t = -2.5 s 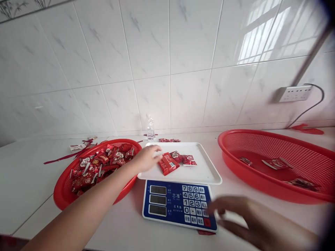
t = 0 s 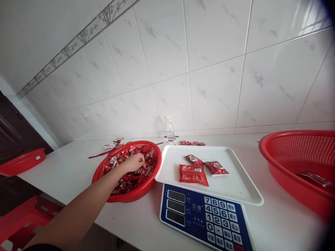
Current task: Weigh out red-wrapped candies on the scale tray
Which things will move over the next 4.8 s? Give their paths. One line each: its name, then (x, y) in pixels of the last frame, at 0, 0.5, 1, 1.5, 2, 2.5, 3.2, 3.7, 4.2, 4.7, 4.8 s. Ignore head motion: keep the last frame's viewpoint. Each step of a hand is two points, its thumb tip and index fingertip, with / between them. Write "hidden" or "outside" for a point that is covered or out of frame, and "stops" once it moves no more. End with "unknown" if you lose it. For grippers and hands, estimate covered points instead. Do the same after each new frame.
small red and white candy: hidden hidden hidden hidden (149, 154) (169, 157) (183, 160) stops
red packet with black lettering: hidden hidden hidden hidden hidden hidden hidden hidden hidden (141, 164) (143, 157)
left hand: (142, 164)/(144, 164) (140, 180)/(141, 173) (146, 174)/(150, 169) (149, 171)/(149, 170) (151, 152)/(150, 151) (171, 152)/(173, 152) (158, 151)/(158, 154) (144, 179)/(147, 176) (143, 180)/(145, 182) (145, 163)/(144, 160) (146, 157)/(146, 155)

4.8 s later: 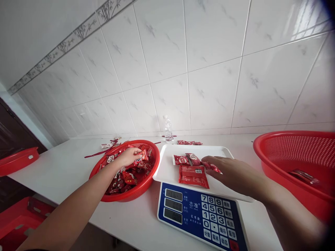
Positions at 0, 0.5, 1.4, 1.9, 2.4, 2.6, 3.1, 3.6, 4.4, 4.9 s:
large flat red snack packet: (193, 176) (193, 176) (193, 176) (193, 176) (193, 176) (193, 176) (196, 173) (196, 167) (200, 172) (200, 172)
small red and white candy: (212, 167) hidden hidden hidden hidden hidden (220, 167) (220, 167) (214, 161) (212, 158)
small red and white candy: (180, 160) (180, 160) (180, 160) (180, 160) (180, 160) (180, 160) (180, 160) (186, 155) (187, 158) (187, 158)
red packet with black lettering: (141, 156) (180, 158) (191, 159) (193, 161) (195, 160) (197, 159) (214, 148) (216, 158) (175, 147) hidden
left hand: (144, 156)/(144, 154) (180, 156)/(181, 152) (197, 165)/(196, 158) (198, 166)/(197, 159) (190, 155)/(192, 160) (190, 154)/(193, 158) (192, 178)/(196, 172) (195, 170)/(192, 155) (180, 149)/(177, 150) (153, 159)/(150, 150)
right hand: (208, 167)/(203, 167) (195, 161)/(192, 160) (197, 159)/(212, 170) (200, 158)/(204, 165) (202, 156)/(209, 166) (205, 154)/(211, 165) (221, 145)/(229, 155) (222, 152)/(227, 161) (205, 154)/(204, 157) (211, 160)/(210, 161)

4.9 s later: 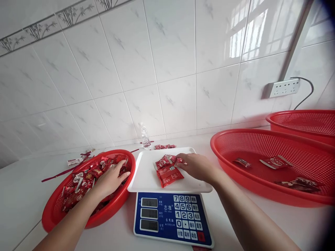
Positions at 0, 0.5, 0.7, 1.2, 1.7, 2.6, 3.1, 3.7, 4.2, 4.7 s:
large flat red snack packet: (170, 176) (166, 176) (161, 177) (173, 180) hidden hidden (185, 169) stops
small dark red candy: (170, 159) (163, 159) (162, 159) (160, 160) (162, 160) (164, 159) stops
small red and white candy: (162, 163) (162, 163) (158, 164) (161, 169) (163, 172) (165, 171) stops
small bright red candy: hidden hidden hidden hidden hidden hidden hidden (111, 174) (153, 176) (171, 183)
left hand: (128, 170)/(125, 161) (135, 174)/(135, 164) stops
right hand: (178, 162)/(179, 163) (169, 175)/(165, 164) (157, 183)/(155, 167) (167, 173)/(163, 162) (158, 181)/(155, 173) (159, 186)/(157, 168) (170, 219)/(163, 193) (179, 202)/(173, 182) (181, 201)/(173, 185) (178, 191)/(174, 176)

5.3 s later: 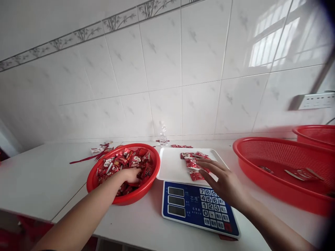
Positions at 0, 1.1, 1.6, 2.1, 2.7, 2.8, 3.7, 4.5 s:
maroon packet with round emblem: hidden hidden hidden (139, 164) (181, 158) (189, 154) (192, 148) (197, 150)
left hand: (141, 180)/(142, 175) (142, 179)/(143, 176) (135, 170)/(137, 170) (143, 169)/(139, 171) (176, 156)/(174, 163) (186, 153)/(185, 160) (192, 146)/(192, 154) (199, 154)/(196, 147)
right hand: (201, 170)/(194, 163) (183, 202)/(170, 193) (192, 182)/(179, 172) (190, 184)/(178, 173) (189, 164)/(184, 158) (192, 157)/(192, 164) (197, 149)/(191, 152) (202, 150)/(204, 163)

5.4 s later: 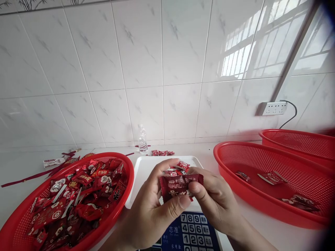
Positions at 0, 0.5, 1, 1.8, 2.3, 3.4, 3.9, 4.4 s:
maroon packet with round emblem: (181, 186) (180, 187) (173, 171) (189, 188) (184, 177) (180, 181) (179, 185) (176, 185)
left hand: (186, 197)/(179, 163) (187, 195)/(181, 165) (179, 178)/(185, 179) (193, 191)/(198, 200) (177, 177)/(179, 184) (179, 186)/(184, 175) (175, 184)/(180, 181) (182, 187)/(183, 183)
right hand: (187, 181)/(188, 199) (185, 182)/(191, 198) (177, 178)/(179, 192) (183, 173)/(186, 185) (188, 171)/(192, 180) (186, 186)/(187, 188) (192, 182)/(184, 180) (187, 183)/(186, 190)

